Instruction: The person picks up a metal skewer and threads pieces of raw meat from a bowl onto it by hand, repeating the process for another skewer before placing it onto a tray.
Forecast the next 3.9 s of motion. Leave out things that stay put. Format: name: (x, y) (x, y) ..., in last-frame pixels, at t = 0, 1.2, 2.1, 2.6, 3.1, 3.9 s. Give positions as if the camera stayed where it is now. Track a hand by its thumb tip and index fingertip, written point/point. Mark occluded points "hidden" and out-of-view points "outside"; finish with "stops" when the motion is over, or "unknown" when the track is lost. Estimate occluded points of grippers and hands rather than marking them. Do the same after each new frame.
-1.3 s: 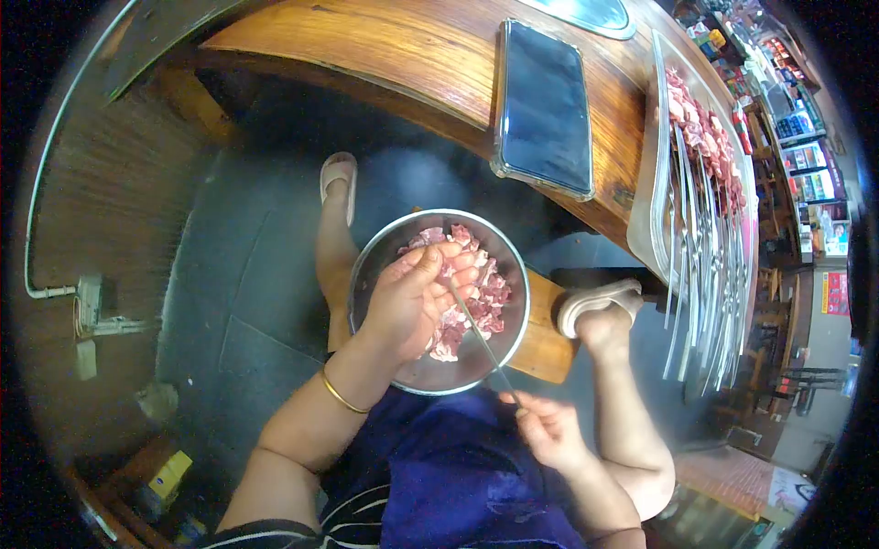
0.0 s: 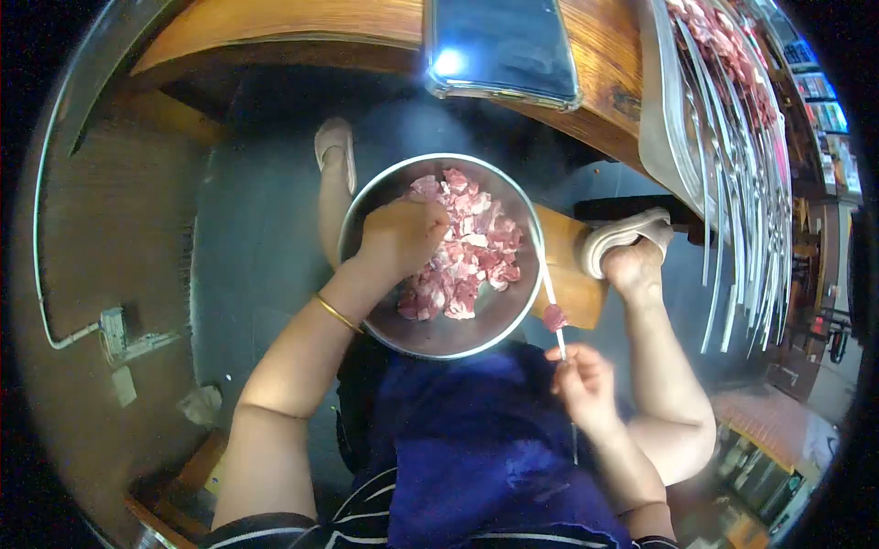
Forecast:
long flat metal skewer: (560, 343) (505, 325) (503, 315) (504, 313) (462, 321) (459, 306)
red chunk of raw meat: (554, 317) (508, 333) (510, 328) (505, 313) hidden hidden
pale fatty piece of meat: hidden (434, 213) (442, 224) (488, 268) hidden hidden
left hand: (439, 231)/(438, 225) (409, 192)/(443, 187) (421, 206)/(450, 201) (480, 254)/(509, 251) (387, 247)/(414, 246) (446, 250)/(474, 226)
right hand: (559, 364)/(550, 355) (532, 373)/(520, 351) (535, 369)/(520, 348) (521, 343)/(512, 316) unknown

